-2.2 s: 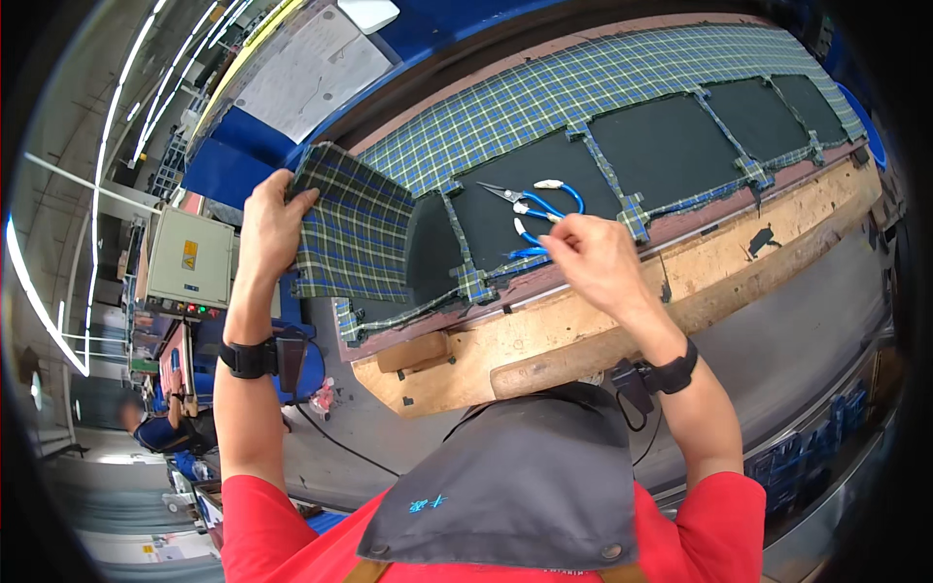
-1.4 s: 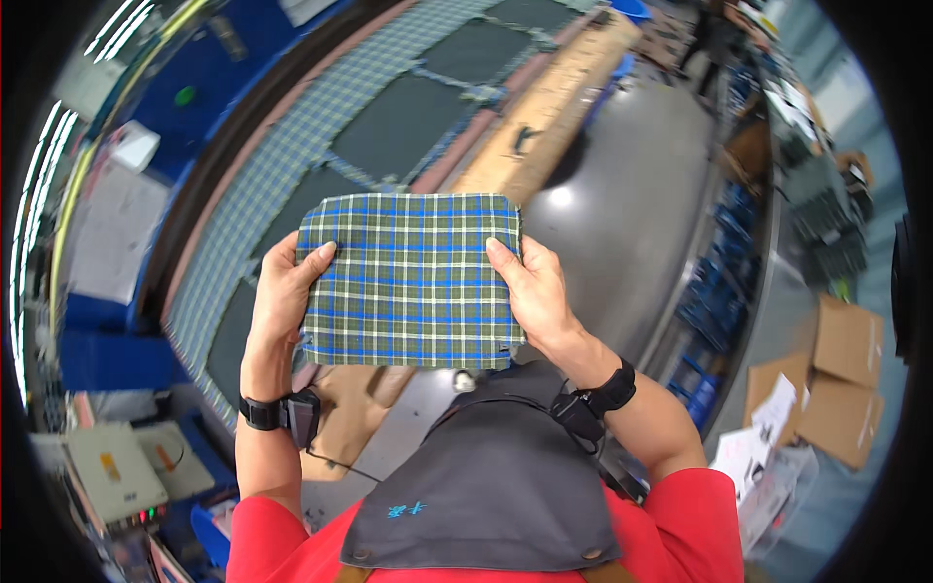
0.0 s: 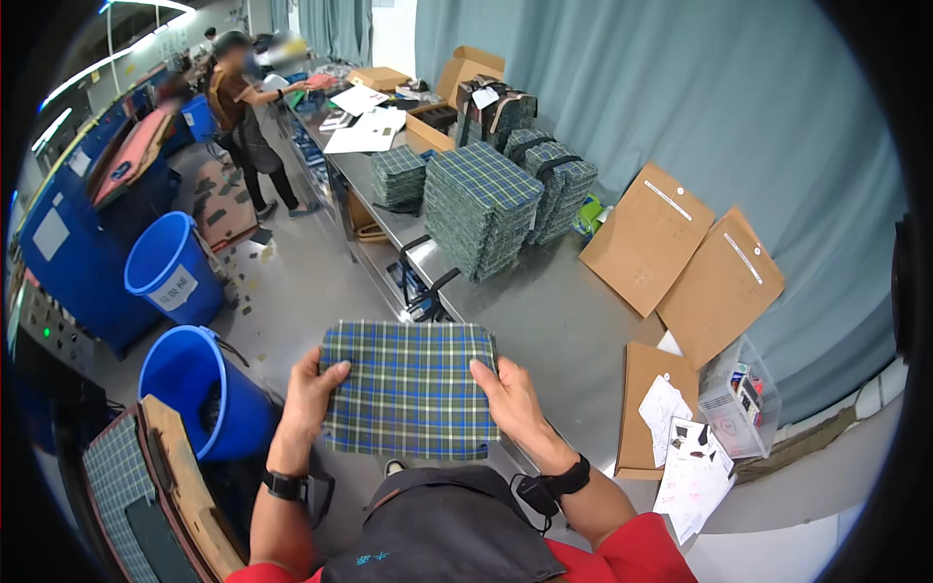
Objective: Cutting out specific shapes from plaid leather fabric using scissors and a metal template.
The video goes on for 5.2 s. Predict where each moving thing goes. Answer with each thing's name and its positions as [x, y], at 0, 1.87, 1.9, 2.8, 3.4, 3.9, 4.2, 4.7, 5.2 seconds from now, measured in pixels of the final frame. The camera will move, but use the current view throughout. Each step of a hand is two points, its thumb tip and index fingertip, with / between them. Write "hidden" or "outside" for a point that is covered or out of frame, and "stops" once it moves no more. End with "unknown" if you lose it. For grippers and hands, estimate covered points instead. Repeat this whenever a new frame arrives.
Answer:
cut plaid fabric piece: [410, 389] [488, 180] [488, 179] [486, 170] [486, 180] stops
left hand: [352, 364]/[355, 352] [483, 167]/[470, 166] [482, 167]/[470, 166] [471, 160]/[470, 153] [480, 166]/[478, 165] [486, 190]/[505, 174] [487, 190]/[506, 173] [481, 158]/[481, 145] [475, 164]/[476, 145]
right hand: [478, 362]/[481, 376] [546, 213]/[546, 231] [546, 212]/[547, 230] [537, 189]/[560, 190] [511, 199]/[542, 199] [497, 196]/[527, 189] [498, 194]/[528, 187] [518, 194]/[553, 195] [531, 193]/[559, 204]

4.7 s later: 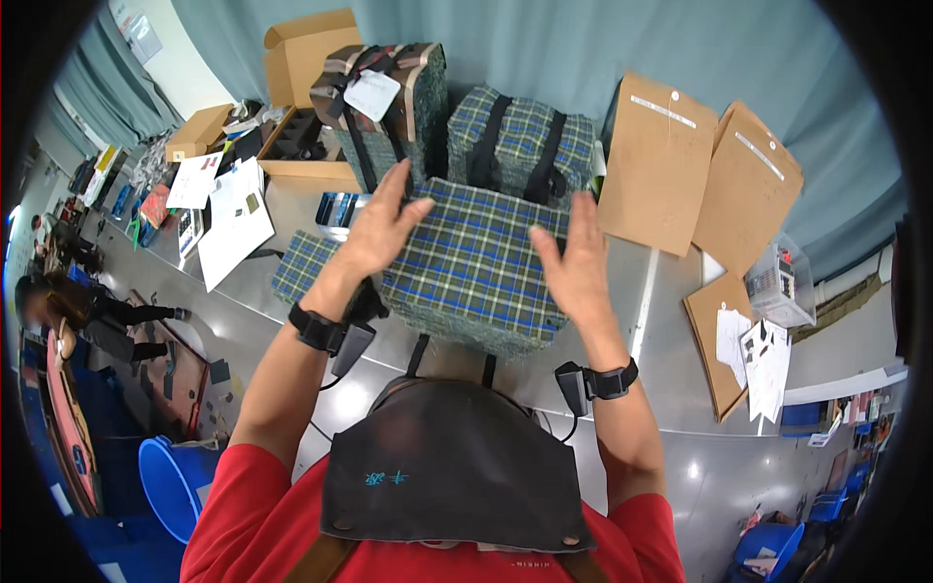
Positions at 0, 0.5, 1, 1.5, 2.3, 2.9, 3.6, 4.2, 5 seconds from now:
left hand: [430, 205]/[407, 166] [428, 220]/[403, 178] [472, 265]/[469, 221] [416, 266]/[402, 232] outside outside outside outside outside
right hand: [527, 241]/[570, 203] [552, 235]/[587, 217] [489, 258]/[502, 214] [495, 253]/[507, 208] [316, 547]/[307, 533] outside outside outside outside

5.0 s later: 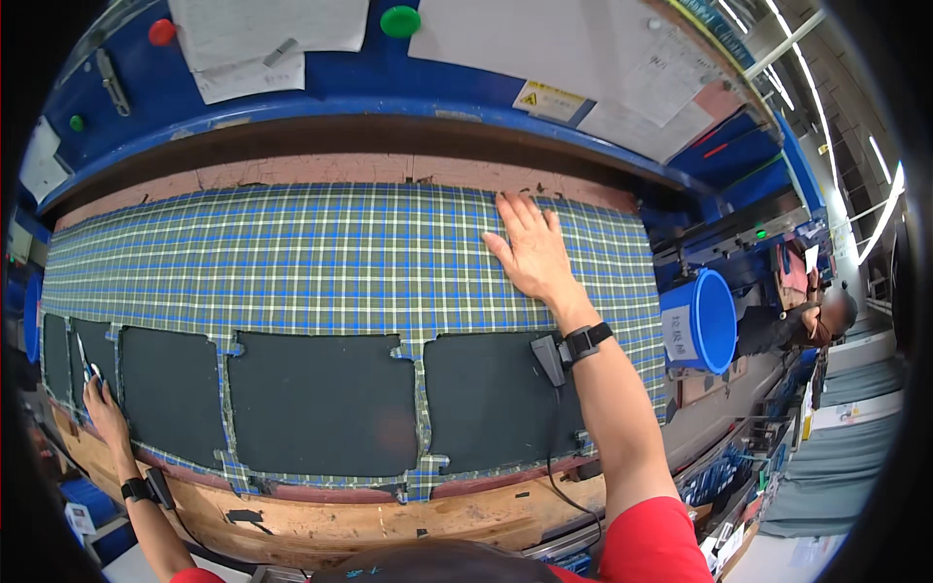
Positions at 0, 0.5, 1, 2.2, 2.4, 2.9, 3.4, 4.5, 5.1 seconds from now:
blue-handled scissors: [89, 369] [72, 381] hidden outside stops
left hand: [100, 384]/[92, 375] [72, 389]/[78, 394] unknown
right hand: [488, 239]/[504, 200] [488, 236]/[505, 198] [489, 239]/[506, 201] [483, 235]/[499, 198] [483, 228]/[504, 193] [487, 236]/[506, 199] [492, 234]/[510, 196] [467, 270]/[483, 220] [465, 271]/[483, 220]

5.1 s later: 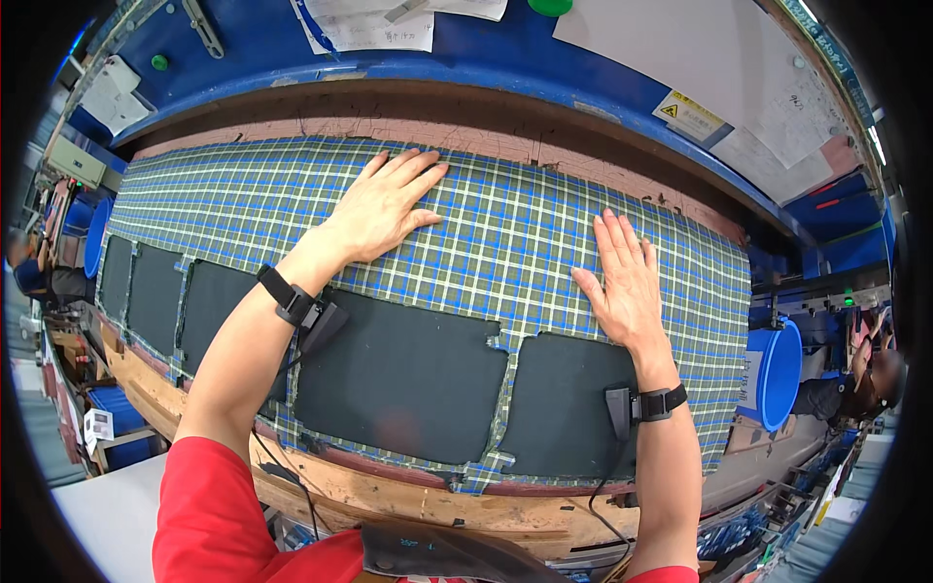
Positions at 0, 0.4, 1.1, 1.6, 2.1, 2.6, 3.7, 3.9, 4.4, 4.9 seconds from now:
blue metal cutting template: outside outside outside outside outside hidden outside [495, 523] [453, 229] [432, 223]
left hand: [434, 218]/[444, 166] [325, 211]/[329, 168] [354, 208]/[349, 165] [249, 214]/[252, 188] [229, 222]/[229, 194] [232, 222]/[232, 195] [304, 483]/[316, 472] [296, 484]/[307, 472] [316, 317]/[307, 235] [347, 297]/[332, 227]
right hand: [575, 271]/[601, 221] [577, 270]/[602, 219] [665, 309]/[680, 288] unknown

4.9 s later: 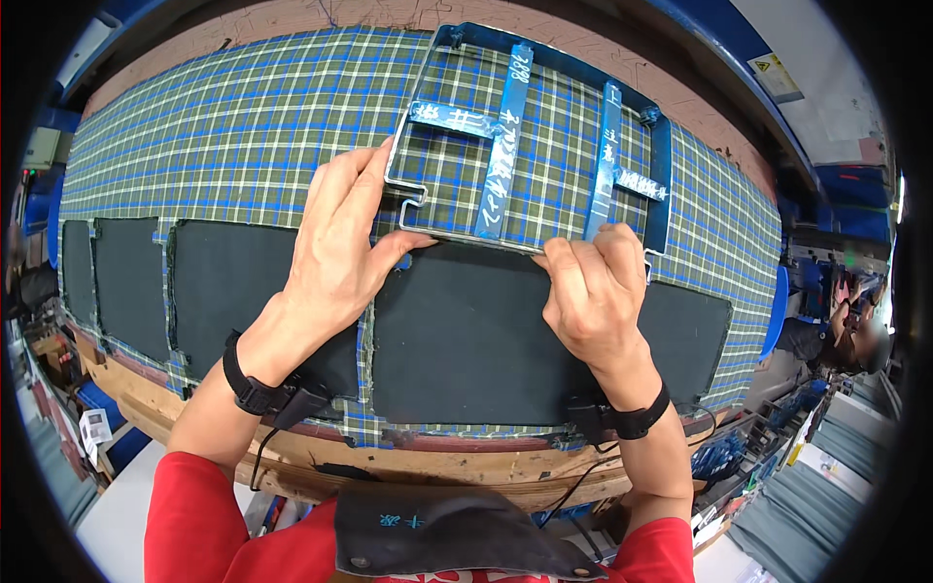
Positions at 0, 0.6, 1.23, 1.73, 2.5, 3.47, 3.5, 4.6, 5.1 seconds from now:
blue metal cutting template: [542, 146] [541, 154] [541, 160] [535, 157] [534, 156] [527, 159] [527, 159] [535, 168] [535, 170]
left hand: [416, 240]/[402, 145] [404, 248]/[395, 157] [444, 242]/[447, 127] [430, 78]/[423, 27] [417, 68]/[447, 21] [412, 62]/[446, 20] [413, 63]/[447, 22] [414, 271]/[376, 133] [359, 277]/[344, 154]
right hand: [562, 256]/[561, 243] [552, 267]/[552, 250] [606, 88]/[607, 78] [580, 87]/[578, 85] [612, 69]/[602, 69] [659, 132]/[648, 112] [658, 134]/[648, 114] [663, 205]/[680, 162] [660, 213]/[679, 162]

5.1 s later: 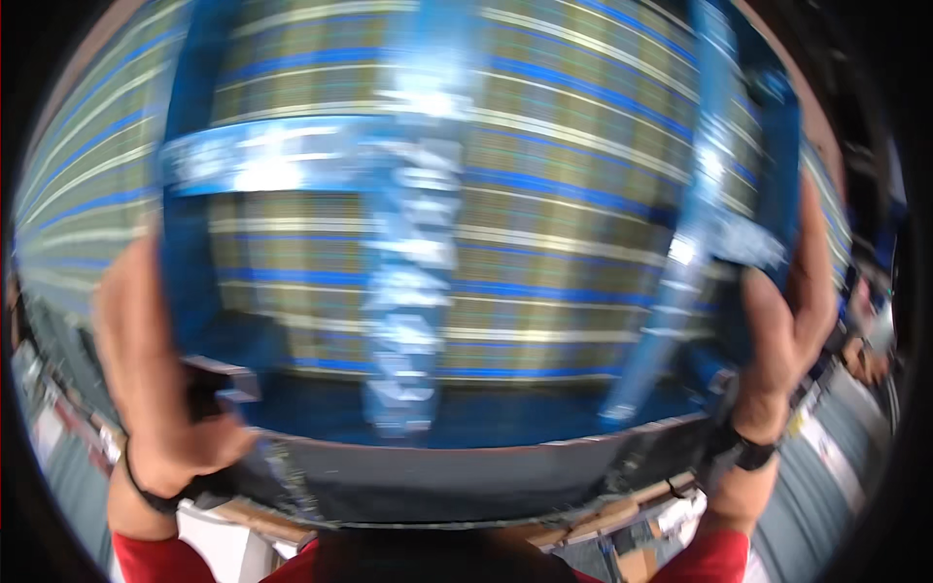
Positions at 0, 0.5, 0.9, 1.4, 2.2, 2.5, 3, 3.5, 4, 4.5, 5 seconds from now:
blue metal cutting template: [547, 182] [567, 205] [546, 178] [569, 184] [530, 175] [540, 186] [541, 177] [550, 180] [557, 183] [576, 201] [562, 195]
left hand: [259, 379]/[154, 228] [246, 402]/[114, 265] [238, 386]/[117, 251] [272, 378]/[157, 225] [277, 389]/[135, 226] [267, 381]/[129, 230] [272, 371]/[134, 221] [281, 303]/[170, 164] [280, 310]/[166, 168] [298, 341]/[168, 177] [269, 338]/[148, 173]
right hand: [762, 273]/[789, 168] [777, 327]/[811, 161] [762, 326]/[797, 154] [770, 285]/[800, 178] [759, 287]/[794, 160] [761, 297]/[800, 166] [759, 296]/[794, 163] [746, 274]/[789, 127] [756, 283]/[804, 123] [758, 308]/[816, 139] [765, 280]/[813, 134]

